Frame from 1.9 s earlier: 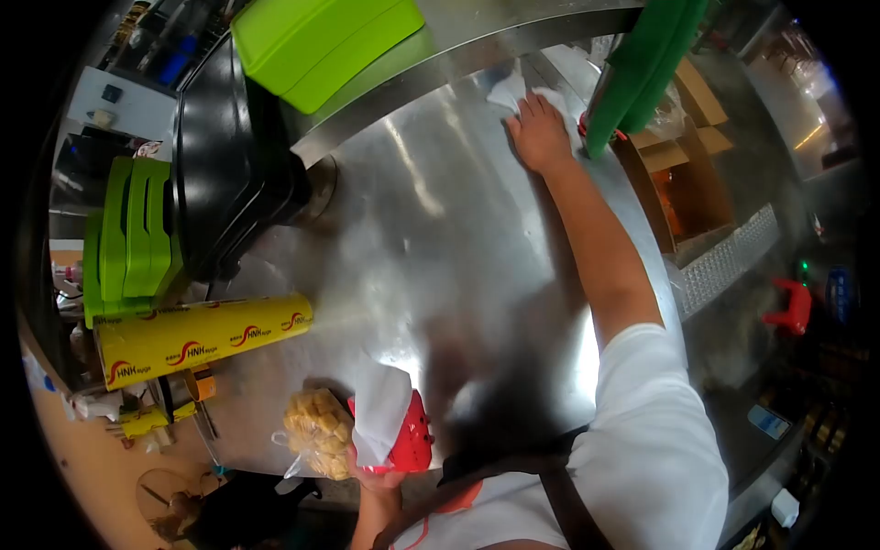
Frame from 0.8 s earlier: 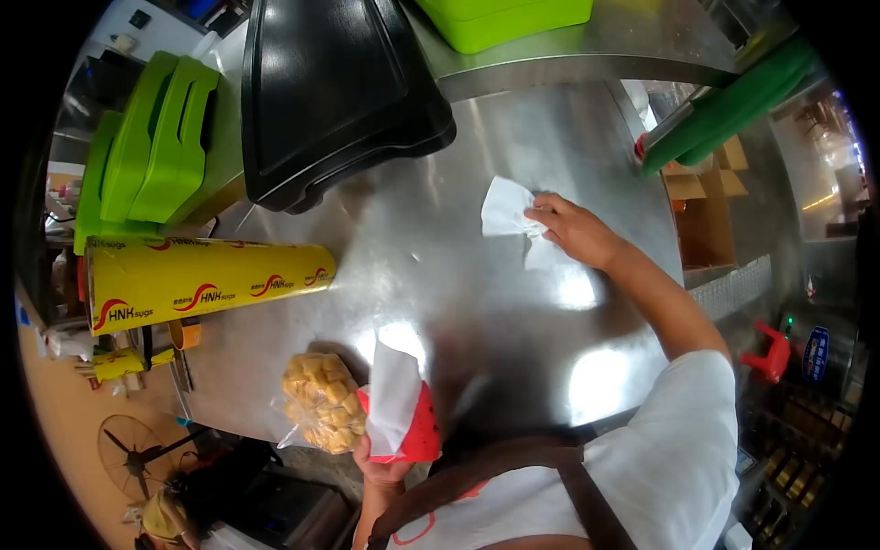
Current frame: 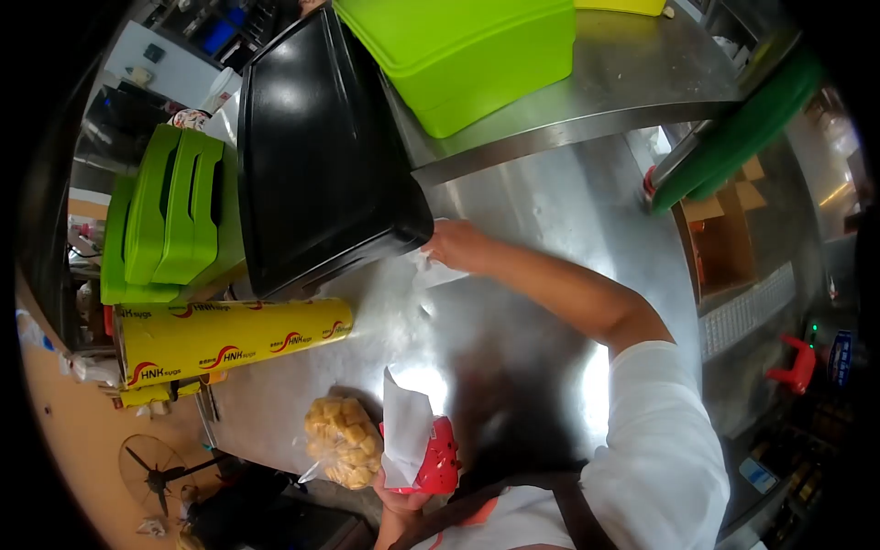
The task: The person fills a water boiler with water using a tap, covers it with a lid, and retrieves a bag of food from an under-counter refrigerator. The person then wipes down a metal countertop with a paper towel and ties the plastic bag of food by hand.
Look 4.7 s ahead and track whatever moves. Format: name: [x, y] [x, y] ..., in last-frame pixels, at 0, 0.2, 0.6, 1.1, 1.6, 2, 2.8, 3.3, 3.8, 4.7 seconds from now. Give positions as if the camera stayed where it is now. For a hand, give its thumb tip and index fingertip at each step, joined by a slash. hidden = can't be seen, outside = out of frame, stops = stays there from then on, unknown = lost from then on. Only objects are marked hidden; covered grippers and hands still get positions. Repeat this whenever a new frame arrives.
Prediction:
white paper towel: [439, 264] [438, 265] [437, 266] [590, 276] [417, 436] [406, 420] [263, 373] [285, 465] [391, 474] [559, 413]
red tissue pack: [424, 458] [427, 457] [440, 407] [479, 310] stops
clear plastic bag of yellow food: [342, 441] [342, 441] [342, 441] [342, 441] [341, 445] [353, 458] [296, 515] [248, 496] [251, 437] hidden
left hand: [379, 454]/[420, 431] [381, 456]/[422, 424] [413, 421]/[435, 390] [459, 392]/[427, 365] [340, 462]/[309, 451] [338, 476]/[327, 461] [279, 526]/[272, 523] [231, 499]/[227, 497] [229, 442]/[222, 433] [302, 491]/[279, 466]
right hand: [426, 235]/[421, 230] [423, 164]/[424, 158] [454, 259]/[451, 253] [598, 300]/[597, 286] [435, 447]/[423, 437] [412, 426]/[407, 413] [268, 383]/[266, 373] [296, 471]/[295, 466] [402, 490]/[403, 483] [563, 424]/[570, 410]

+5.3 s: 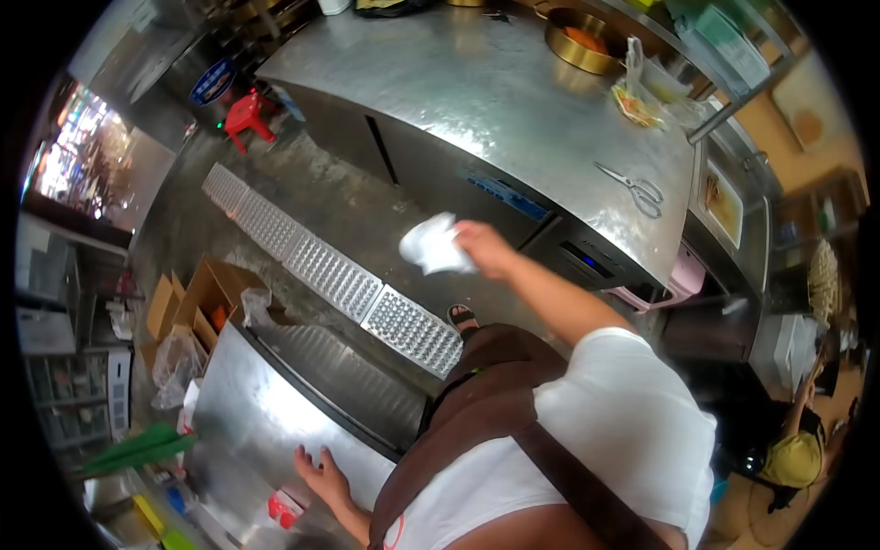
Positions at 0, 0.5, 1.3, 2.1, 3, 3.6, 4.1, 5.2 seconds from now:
white paper towel: [435, 245] [552, 115] [533, 117] [398, 53] [447, 23] [446, 13] [381, 33] [384, 48]
left hand: [323, 450]/[299, 447] [341, 287]/[316, 276] [340, 188]/[325, 175] [261, 152]/[254, 147] [284, 89]/[282, 85] [291, 75]/[289, 72] [299, 68]/[297, 64] [321, 57]/[322, 51]
right hand: [452, 243]/[444, 238] [556, 117]/[559, 114] [534, 114]/[535, 116] [403, 55]/[406, 51] [451, 23]/[452, 22] [447, 15]/[447, 13] [386, 32]/[385, 32] [393, 47]/[393, 45]

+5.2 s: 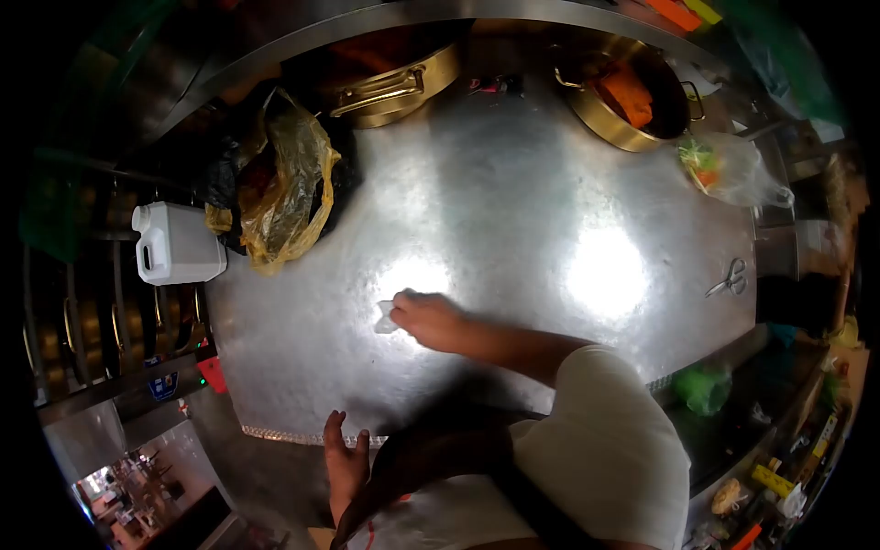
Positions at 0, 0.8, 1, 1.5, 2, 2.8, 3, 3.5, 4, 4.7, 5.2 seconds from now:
white paper towel: [388, 316] [371, 244] [487, 122] stops
bunch of keys with a red tag: [495, 85] [495, 85] [489, 84] [498, 85] [632, 177] outside outside outside hidden hidden outside
left hand: [363, 435]/[340, 415] [354, 452]/[332, 436] [358, 454]/[334, 439] [371, 448]/[349, 431] [366, 444]/[348, 421] [407, 394]/[407, 376] [439, 392]/[448, 375] [478, 413]/[496, 385] [499, 439]/[522, 419] [501, 454]/[525, 435] [494, 455]/[518, 436]
right hand: [412, 319]/[406, 314] [373, 243]/[372, 231] [482, 94]/[486, 93] [511, 81]/[515, 75] [661, 184]/[643, 153] outside outside outside unknown

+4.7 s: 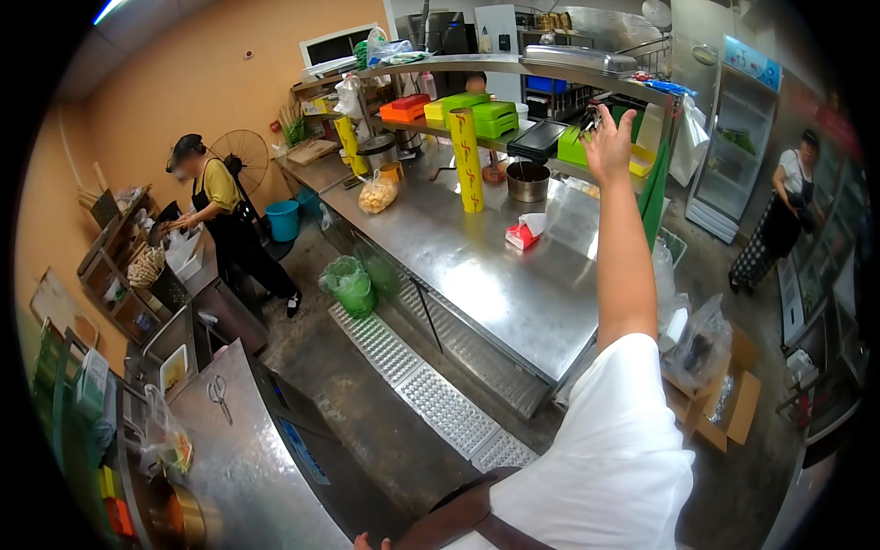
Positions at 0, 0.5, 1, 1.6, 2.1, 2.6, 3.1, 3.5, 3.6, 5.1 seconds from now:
bunch of keys with a red tag: [593, 121] [570, 142] [467, 254] [303, 509] [260, 526] [234, 525] stops
left hand: [387, 537]/[362, 528] [387, 544]/[363, 535] outside/[366, 549] outside outside outside outside outside outside outside
right hand: [636, 112]/[598, 106] [620, 127]/[581, 123] [455, 238]/[450, 240] [290, 523]/[288, 521] [248, 538]/[246, 538] outside outside outside outside outside

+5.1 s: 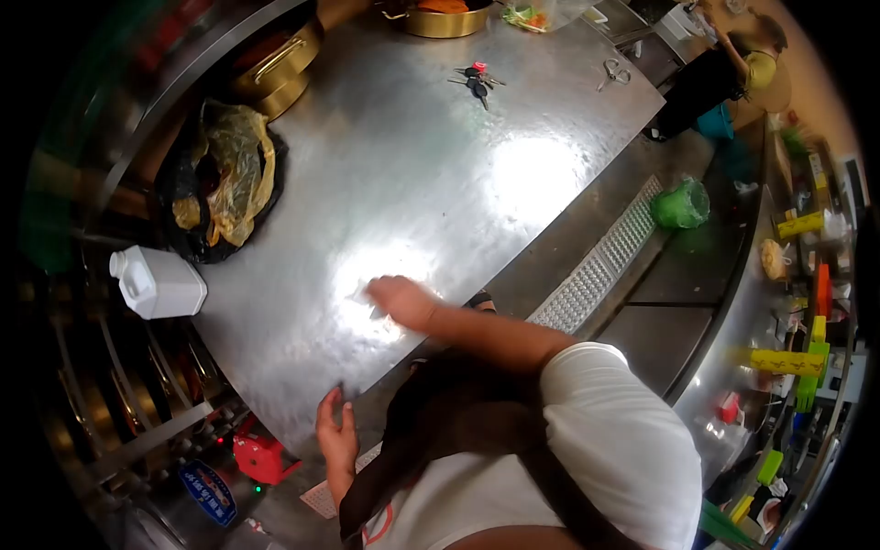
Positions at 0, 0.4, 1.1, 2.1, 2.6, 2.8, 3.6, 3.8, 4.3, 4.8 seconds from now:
white paper towel: [371, 301] [596, 134] [608, 126] [619, 110] [579, 113] [617, 104] [564, 105] [619, 84] [618, 124] [594, 137]
left hand: [348, 406]/[336, 389] [412, 357]/[351, 331] [412, 361]/[345, 335] [410, 364]/[346, 336] [403, 366]/[337, 338] [407, 365]/[342, 340] [524, 288]/[497, 289] [524, 283]/[502, 286] [525, 288]/[511, 293] [555, 288]/[532, 286]
right hand: [377, 302]/[374, 294] [603, 134]/[601, 130] [617, 127]/[615, 129] [620, 110]/[619, 114] [593, 119]/[590, 115] [622, 106]/[620, 106] [578, 106]/[569, 101] [626, 87]/[623, 87] [626, 131]/[620, 123] [604, 141]/[588, 125]

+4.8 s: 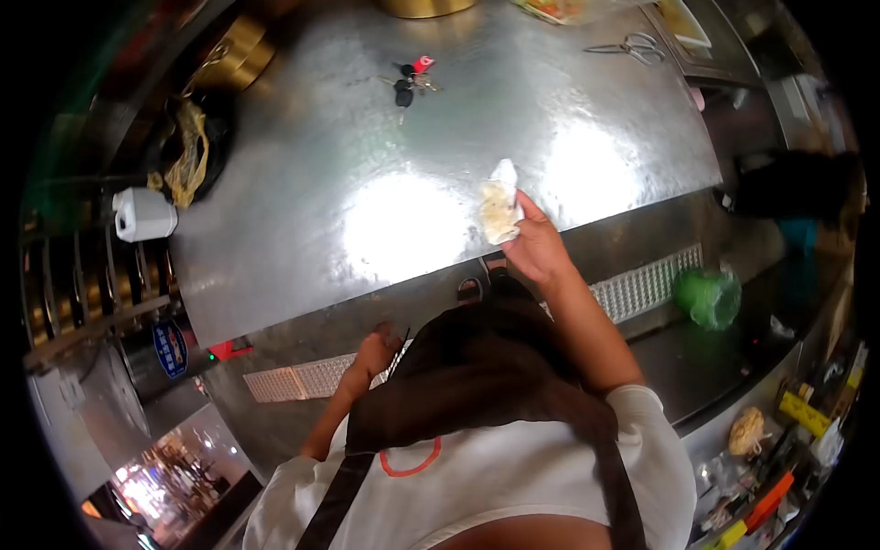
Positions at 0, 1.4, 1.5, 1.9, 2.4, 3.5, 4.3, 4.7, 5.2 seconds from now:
white paper towel: [499, 203] [274, 304] [256, 319] [210, 334] [172, 257] [417, 431] [573, 499] [639, 466] [699, 445]
left hand: [401, 339]/[390, 323] [353, 431]/[353, 430] [346, 438]/[347, 438] [331, 436]/[334, 437] [280, 432]/[286, 433] [288, 368]/[286, 355] [454, 389]/[462, 369] [588, 341]/[582, 332] [692, 361]/[682, 354]
right hand: [504, 218]/[497, 185] [283, 306]/[275, 304] [262, 318]/[256, 317] [209, 329]/[208, 330] [174, 258]/[174, 256] [416, 436]/[422, 432] [570, 503]/[574, 502] [635, 469]/[637, 466] [697, 448]/[697, 445]

